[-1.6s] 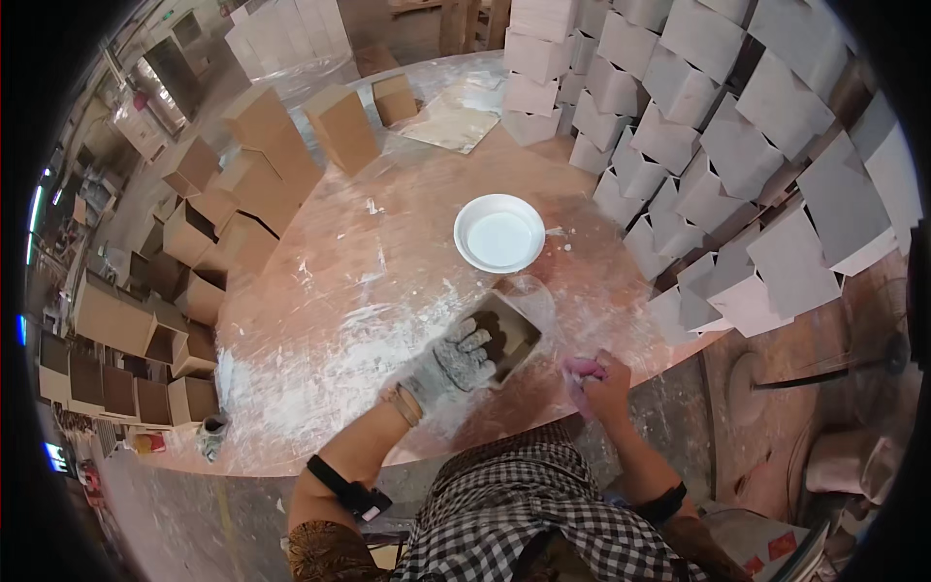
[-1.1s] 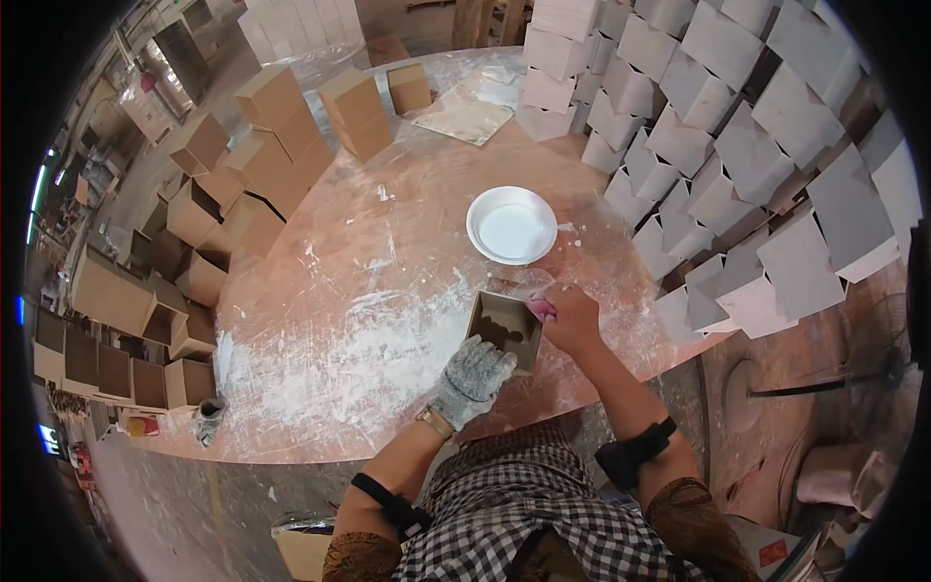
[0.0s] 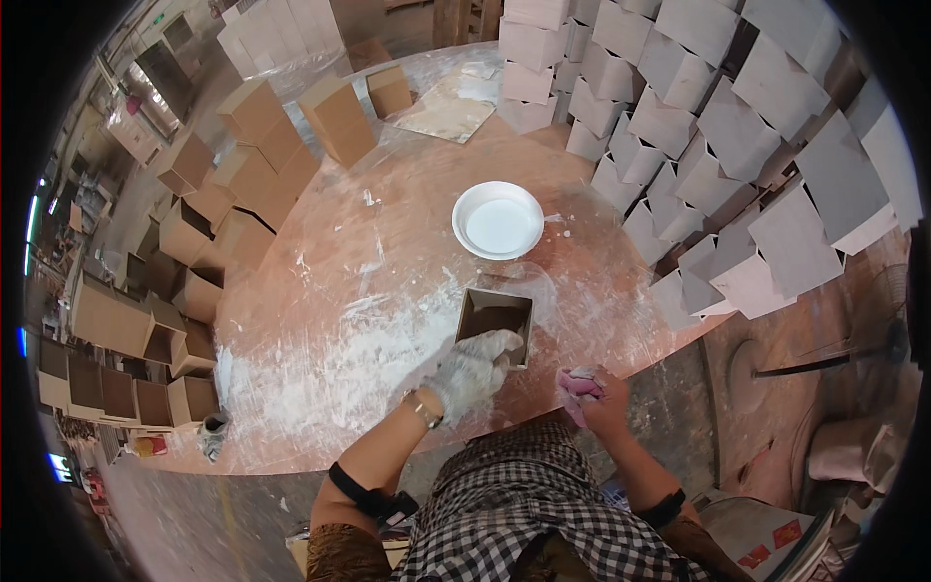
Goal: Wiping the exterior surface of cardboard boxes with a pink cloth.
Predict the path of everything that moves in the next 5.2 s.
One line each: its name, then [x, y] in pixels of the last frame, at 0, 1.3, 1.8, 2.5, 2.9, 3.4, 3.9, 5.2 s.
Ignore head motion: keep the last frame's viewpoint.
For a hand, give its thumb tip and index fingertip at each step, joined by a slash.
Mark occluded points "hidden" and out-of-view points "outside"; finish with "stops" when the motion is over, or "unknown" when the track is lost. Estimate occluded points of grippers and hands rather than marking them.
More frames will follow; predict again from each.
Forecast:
small open cardboard box: [495, 327] [471, 378] [480, 377] [474, 383] [483, 376] stops
pink cloth: [577, 388] [558, 384] [509, 332] [530, 382] [497, 417] [486, 420] [504, 401] [482, 419]
left hand: [509, 363]/[513, 347] [485, 404]/[483, 379] [488, 388]/[495, 366] [479, 371]/[495, 361] [491, 378]/[501, 363] [490, 375]/[500, 363] [488, 372]/[495, 365] [489, 368]/[504, 358]
right hand: [567, 390]/[570, 385] [555, 386]/[552, 371] [515, 334]/[502, 320] [528, 393]/[523, 384] [497, 418]/[489, 416] [488, 423]/[480, 421] [511, 405]/[502, 402] [490, 428]/[477, 424]

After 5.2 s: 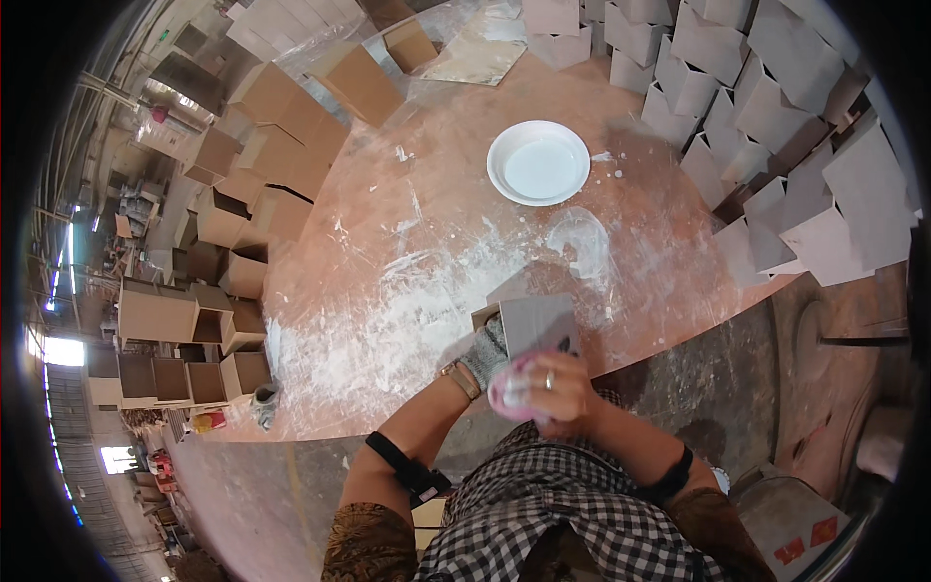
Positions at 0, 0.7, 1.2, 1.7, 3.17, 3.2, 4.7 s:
pink cloth: [516, 387] [564, 310] [544, 415] [557, 301] [550, 321] [547, 304] [534, 268]
left hand: [533, 327]/[552, 315] [530, 338]/[542, 315] [530, 341]/[542, 320] [528, 329]/[545, 316] [536, 323]/[527, 317] [534, 322]/[527, 315] [536, 331]/[522, 306]
right hand: [526, 397]/[510, 393] [576, 322]/[564, 300] [560, 423]/[544, 418] [573, 316]/[554, 302] [566, 322]/[549, 313] [564, 312]/[547, 303] [553, 279]/[535, 277]

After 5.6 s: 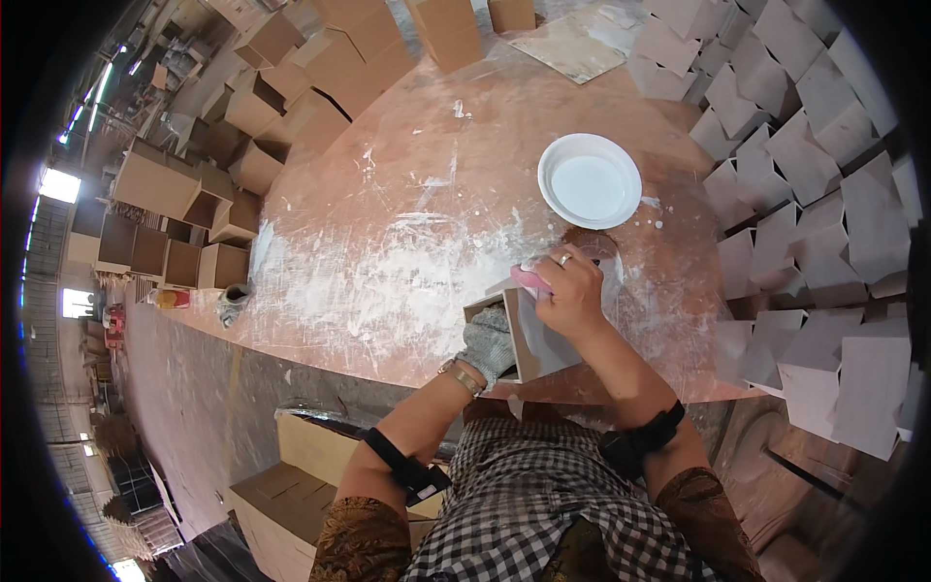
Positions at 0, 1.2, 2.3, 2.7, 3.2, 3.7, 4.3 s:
small open cardboard box: [521, 333] [529, 330] [526, 335] [528, 331] [535, 329] [526, 329] [542, 365]
pink cloth: [531, 281] [534, 373] [571, 353] [583, 305] [554, 409] [517, 329] [628, 304]
left hand: [530, 338]/[527, 307] [537, 310]/[554, 299] [539, 329]/[541, 310] [535, 328]/[540, 302] [538, 327]/[539, 300] [545, 317]/[553, 293] [559, 372]/[568, 330]
right hand: [533, 290]/[527, 284] [533, 364]/[531, 366] [583, 357]/[568, 347] [598, 319]/[585, 305] [562, 417]/[555, 416] [539, 342]/[518, 334] [641, 306]/[628, 280]

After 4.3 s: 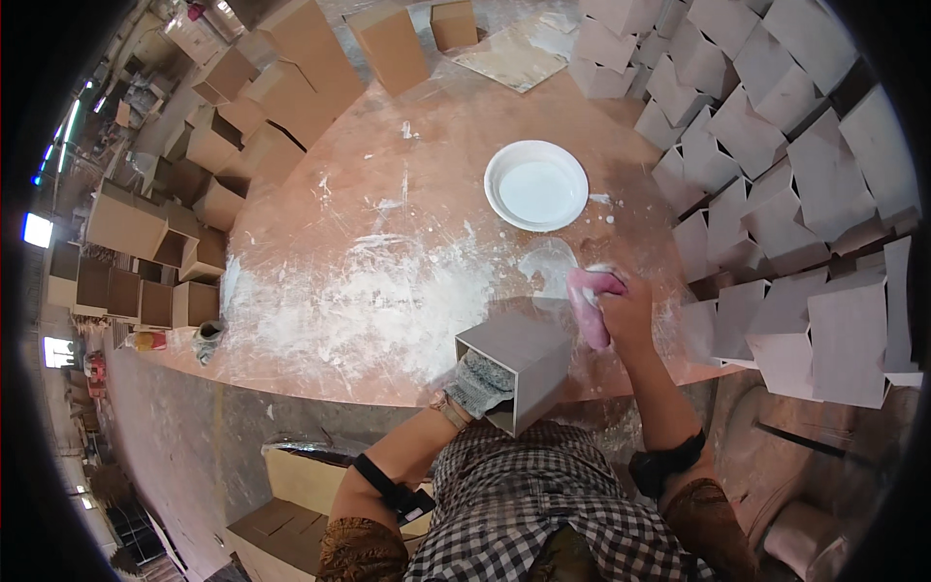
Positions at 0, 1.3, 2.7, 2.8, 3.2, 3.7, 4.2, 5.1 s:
small open cardboard box: [514, 370] [498, 345] [507, 314] [501, 317] [506, 325] [512, 333] [518, 331] [511, 319]
pink cloth: [591, 301] [605, 366] [549, 276] [541, 334] [564, 237] [531, 195] [563, 194] [552, 311]
left hand: [531, 375]/[535, 334] [485, 340]/[495, 317] [516, 321]/[511, 307] [512, 325]/[506, 310] [512, 330]/[508, 312] [525, 335]/[522, 312] [534, 330]/[537, 310] [525, 319]/[518, 305]
right hand: [604, 301]/[588, 278] [615, 349]/[612, 334] [561, 295]/[550, 279] [550, 335]/[537, 322] [568, 244]/[561, 223] [535, 196]/[532, 190] [556, 179]/[553, 176] [569, 316]/[556, 307]

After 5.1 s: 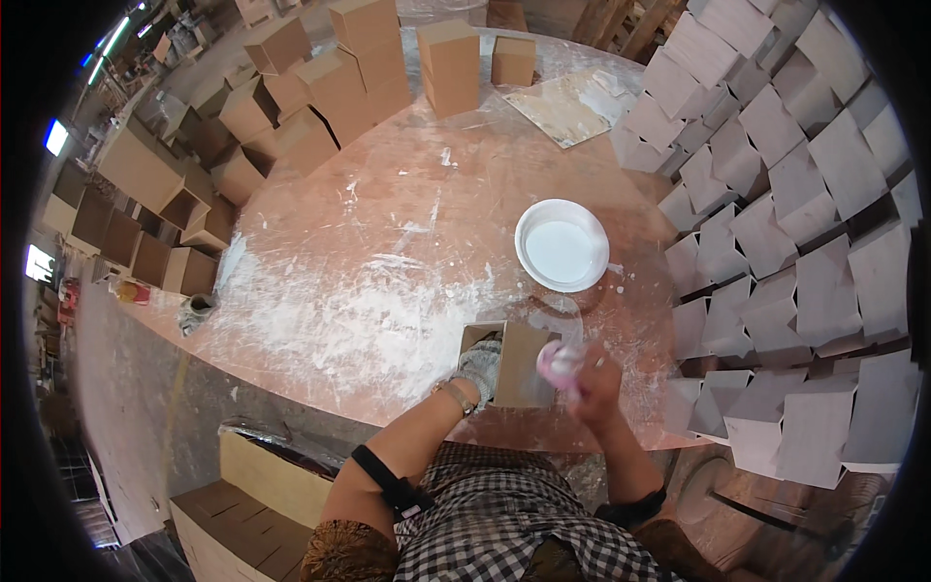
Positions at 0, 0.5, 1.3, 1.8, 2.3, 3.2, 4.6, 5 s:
small open cardboard box: [511, 364] [510, 359] [509, 362] [503, 360] [508, 360] [495, 365] [547, 363] [538, 353]
pink cloth: [559, 367] [538, 402] [532, 347] [506, 380] [509, 406] [536, 361] [589, 335] [599, 437]
left hand: [524, 367]/[519, 351] [514, 365]/[507, 354] [519, 365]/[511, 354] [504, 361]/[508, 350] [515, 362]/[515, 355] [500, 361]/[506, 351] [554, 359]/[551, 356] [543, 356]/[537, 351]
right hand: [573, 375]/[563, 365] [550, 403]/[536, 399] [549, 356]/[536, 345] [511, 380]/[495, 380] [520, 403]/[505, 403] [541, 363]/[534, 363] [597, 349]/[591, 333] [594, 442]/[593, 433]

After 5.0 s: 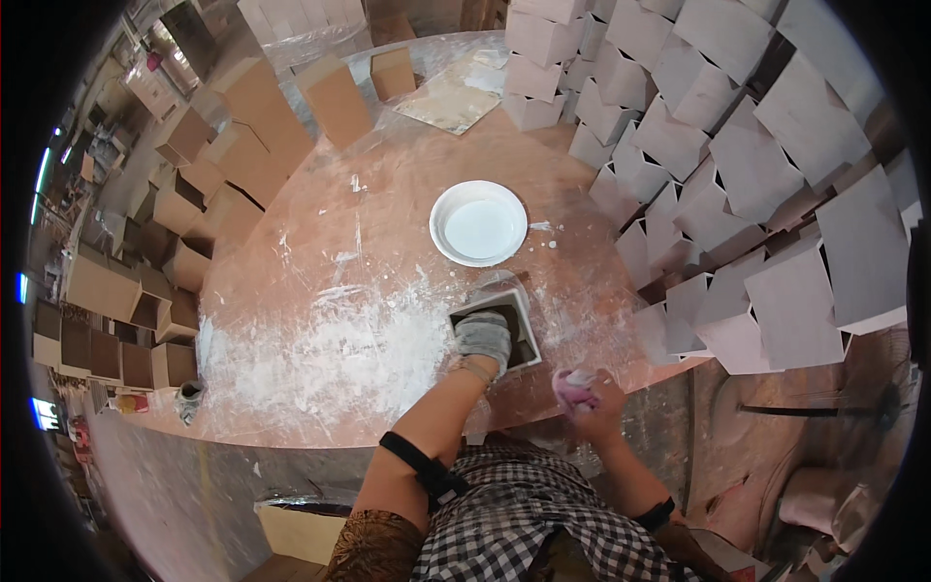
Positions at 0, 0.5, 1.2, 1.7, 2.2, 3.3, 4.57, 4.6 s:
small open cardboard box: [495, 332] [497, 299] [491, 300] [494, 299] [483, 303] [478, 347] stops
pink cloth: [575, 391] [576, 376] [512, 346] [516, 385] [575, 400] [492, 378] [508, 301] [505, 311]
left hand: [499, 334]/[494, 331] [512, 317]/[515, 300] [483, 352]/[493, 330] [483, 349]/[495, 332] [499, 308]/[497, 294] [469, 369]/[476, 357] [473, 377]/[473, 366] [471, 378]/[472, 366]
right hand: [573, 398]/[566, 389] [572, 372]/[573, 365] [526, 343]/[513, 336] [528, 386]/[516, 377] [589, 384]/[582, 363] [508, 390]/[488, 378] [513, 317]/[504, 307] [511, 333]/[500, 324]

